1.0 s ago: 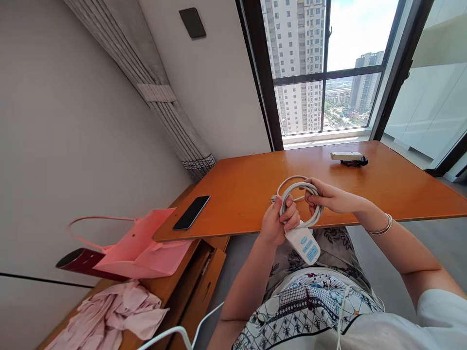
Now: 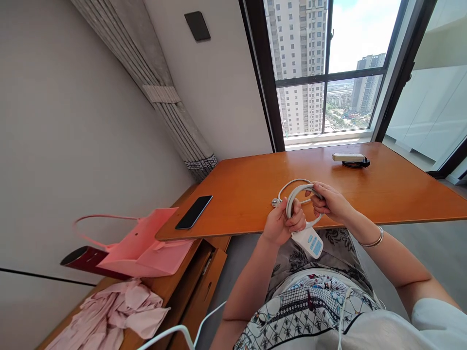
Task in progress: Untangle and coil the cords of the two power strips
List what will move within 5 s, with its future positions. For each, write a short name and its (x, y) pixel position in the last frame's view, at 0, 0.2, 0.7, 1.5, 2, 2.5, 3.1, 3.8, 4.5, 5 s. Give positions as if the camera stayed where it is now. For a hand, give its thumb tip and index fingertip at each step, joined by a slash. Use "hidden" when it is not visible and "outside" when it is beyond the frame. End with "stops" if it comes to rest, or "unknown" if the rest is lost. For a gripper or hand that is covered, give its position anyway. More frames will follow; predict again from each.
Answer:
white power strip with blue sockets and white cord: (306, 238) (307, 239) (302, 234) (290, 212) (270, 203) (283, 220) (300, 255) (291, 227) (264, 198) (293, 200)
left hand: (288, 193)/(295, 214) (292, 199)/(290, 220) (263, 189)/(268, 209) (264, 198)/(273, 209) (300, 208)/(306, 196) (285, 193)/(290, 205) (270, 192)/(278, 210) (228, 186)/(244, 200) (250, 208)/(254, 207) (291, 207)/(298, 215)
right hand: (312, 182)/(306, 195) (309, 182)/(311, 201) (311, 197)/(302, 209) (311, 214)/(300, 204) (302, 237)/(308, 219) (315, 213)/(302, 210) (308, 182)/(293, 191) (324, 204)/(313, 193) (307, 244)/(289, 224) (306, 219)/(292, 213)

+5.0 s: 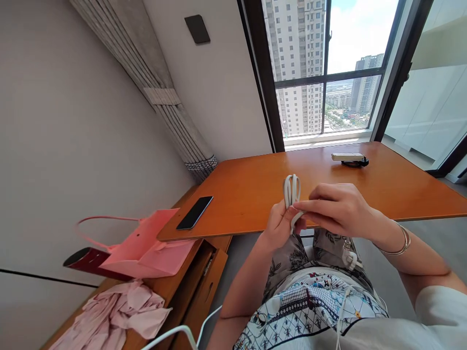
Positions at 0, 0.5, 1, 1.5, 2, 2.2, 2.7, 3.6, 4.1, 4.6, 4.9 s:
white power strip with blue sockets and white cord: (293, 198) (302, 250) (301, 245) (301, 238) (297, 220) (295, 222) (301, 225) (324, 203) (320, 203) (326, 207) (331, 206)
left hand: (291, 205)/(298, 213) (269, 212)/(277, 226) (255, 198)/(264, 212) (261, 196)/(270, 212) (261, 205)/(272, 212) (259, 207)/(270, 213) (239, 185)/(255, 198) (263, 182)/(276, 199) (269, 191)/(278, 204) (278, 188)/(283, 204) (283, 194)/(287, 205)
right hand: (306, 216)/(292, 210) (308, 187)/(299, 190) (309, 197)/(293, 201) (305, 195)/(296, 193) (307, 222)/(296, 204) (308, 220)/(295, 203) (303, 218)/(296, 202) (350, 202)/(328, 184) (328, 194)/(304, 194) (322, 204)/(307, 188) (330, 202)/(310, 193)

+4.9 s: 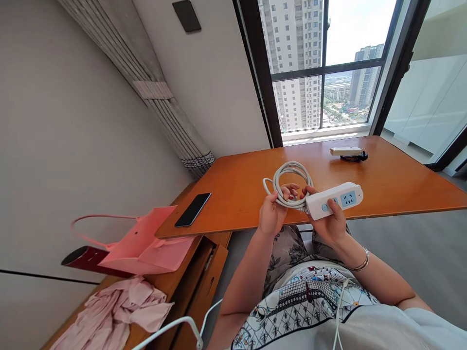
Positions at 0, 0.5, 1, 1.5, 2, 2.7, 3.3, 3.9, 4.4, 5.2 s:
white power strip with blue sockets and white cord: (330, 201) (325, 207) (327, 208) (331, 204) (329, 205) (315, 207) (306, 198) (315, 186) (317, 184) (319, 188)
left hand: (280, 190)/(285, 201) (276, 193)/(287, 195) (299, 215)/(299, 198) (295, 196)/(295, 204) (298, 211)/(306, 197) (306, 198)/(307, 202) (298, 188)/(297, 199) (299, 186)/(302, 187) (287, 180)/(298, 196) (291, 181)/(303, 194)
right hand: (328, 197)/(308, 188) (321, 205)/(307, 209) (319, 217)/(311, 216) (327, 211)/(314, 211) (324, 210)/(314, 212) (308, 203)/(307, 206) (314, 204)/(307, 197) (321, 192)/(318, 189) (320, 194)/(317, 189) (326, 198)/(319, 193)

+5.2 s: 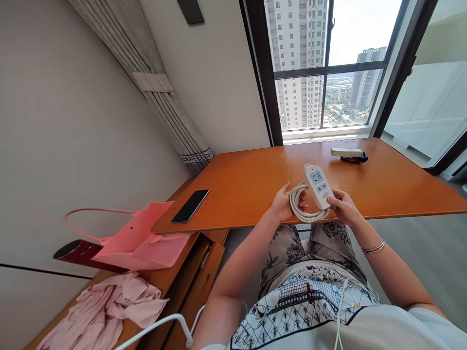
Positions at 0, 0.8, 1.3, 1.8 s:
white power strip with blue sockets and white cord: (319, 188) (348, 178) (365, 175) (364, 174)
left hand: (291, 180)/(303, 193) (302, 185)/(301, 188) (303, 195)/(302, 195) (305, 199)/(305, 199)
right hand: (325, 198)/(319, 193) (353, 180)/(351, 181) (371, 177)/(371, 176) (361, 182)/(370, 169)

